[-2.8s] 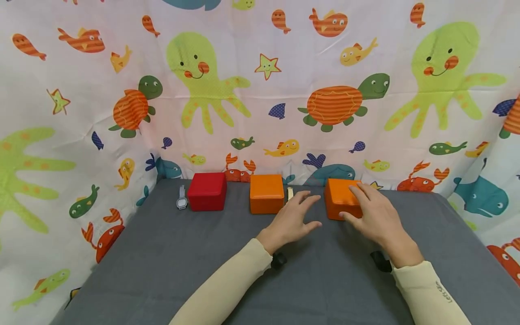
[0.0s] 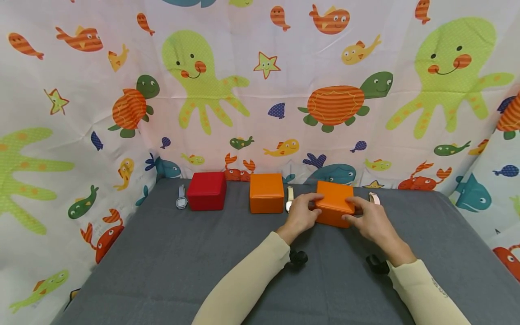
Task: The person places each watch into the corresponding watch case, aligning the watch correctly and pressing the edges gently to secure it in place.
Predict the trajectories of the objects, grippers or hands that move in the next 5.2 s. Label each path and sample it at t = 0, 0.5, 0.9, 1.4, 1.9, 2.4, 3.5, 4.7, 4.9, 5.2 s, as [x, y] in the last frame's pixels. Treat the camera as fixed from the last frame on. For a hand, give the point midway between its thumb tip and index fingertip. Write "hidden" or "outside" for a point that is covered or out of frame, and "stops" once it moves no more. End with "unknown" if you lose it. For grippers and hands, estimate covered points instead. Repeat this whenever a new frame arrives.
right hand: [345, 207] [344, 209] [345, 207] [344, 207] [341, 213] [342, 214] [346, 197] [349, 168] stops

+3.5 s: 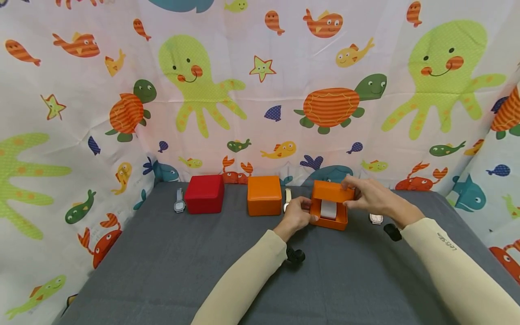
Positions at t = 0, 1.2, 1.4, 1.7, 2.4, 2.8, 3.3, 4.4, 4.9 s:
orange watch case: [331, 208] [329, 201] [328, 201] [328, 202] [329, 202] [331, 196] stops
pink wristwatch: [375, 218] [375, 218] [375, 218] [375, 218] [375, 218] [375, 218] [375, 218] [372, 202] [370, 199]
left hand: [316, 210] [316, 210] [316, 210] [316, 211] [316, 210] [322, 202] [328, 204] stops
right hand: [343, 198] [346, 169] [346, 168] [346, 168] [353, 169] [370, 183] [378, 200] [374, 211] [372, 208]

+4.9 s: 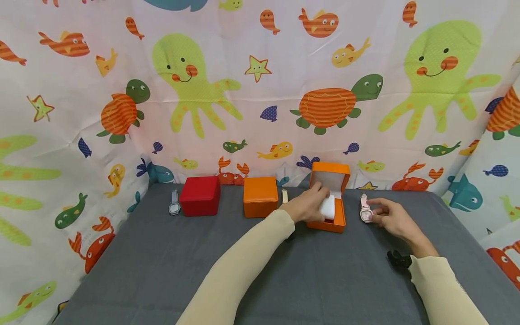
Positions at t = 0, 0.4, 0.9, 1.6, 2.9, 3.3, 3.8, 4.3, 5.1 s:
pink wristwatch: [366, 215] [361, 209] [353, 206] [338, 212] [325, 209] [324, 205] [324, 203] [321, 205] [323, 220]
white watch cushion: [327, 208] [330, 205] [329, 206] [322, 214] [316, 210] [315, 208] [315, 208] [313, 208] [315, 214]
left hand: [328, 208] [329, 205] [328, 206] [320, 214] [314, 207] stops
right hand: [368, 209] [364, 204] [355, 202] [340, 206] [325, 210] [328, 208] [328, 208] [326, 209] [327, 214]

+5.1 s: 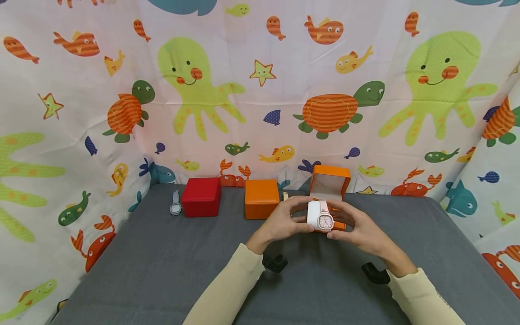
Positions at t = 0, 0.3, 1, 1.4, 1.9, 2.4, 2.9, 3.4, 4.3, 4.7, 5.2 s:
pink wristwatch: [325, 221] [326, 224] [324, 227] [322, 226] [327, 225] [324, 225] [326, 224] [327, 219] [324, 217] [326, 214] [329, 206]
white watch cushion: [317, 216] [316, 217] [317, 220] [318, 220] [323, 219] [321, 220] [321, 223] [323, 223] [321, 221] [324, 218] [328, 212]
left hand: [315, 212] [314, 214] [314, 217] [318, 217] [320, 217] [320, 219] [321, 220] [323, 220] [320, 218] [323, 216] [327, 209]

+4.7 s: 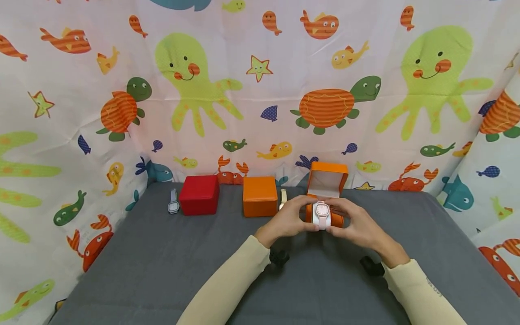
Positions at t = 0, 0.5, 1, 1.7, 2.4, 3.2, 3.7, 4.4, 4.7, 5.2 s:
right hand: [325, 215] [329, 207] [329, 206] [328, 207] [343, 181] [338, 172] [338, 189] [337, 207] [337, 212] [338, 214]

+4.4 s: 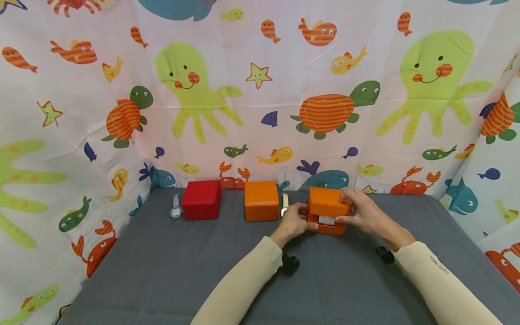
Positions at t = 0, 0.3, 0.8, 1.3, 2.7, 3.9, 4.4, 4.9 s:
orange watch case: [327, 211] [328, 211] [327, 211] [328, 212] [359, 208] [364, 207] stops
left hand: [314, 215] [315, 215] [315, 216] [315, 210] [345, 207] [337, 216] [299, 216] [269, 212]
right hand: [339, 210] [339, 215] [339, 217] [341, 210] [376, 208] [376, 206] [335, 208] [301, 207]

